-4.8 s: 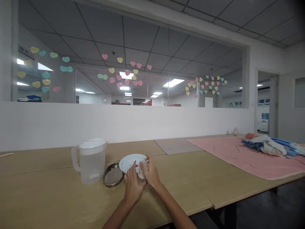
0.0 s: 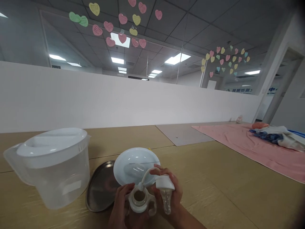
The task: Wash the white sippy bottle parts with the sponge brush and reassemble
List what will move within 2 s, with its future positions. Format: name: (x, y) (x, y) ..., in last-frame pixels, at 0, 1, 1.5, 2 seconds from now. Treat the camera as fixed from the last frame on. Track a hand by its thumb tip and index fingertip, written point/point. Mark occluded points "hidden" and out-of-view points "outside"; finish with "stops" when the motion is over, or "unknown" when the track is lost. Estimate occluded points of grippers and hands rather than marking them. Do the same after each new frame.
white screw cap with clear nipple and straw: (165, 185) (150, 168) (149, 172) (151, 169)
right hand: (157, 187)/(170, 174) (150, 170)/(149, 162) (146, 172)/(146, 172) (150, 170)/(149, 163)

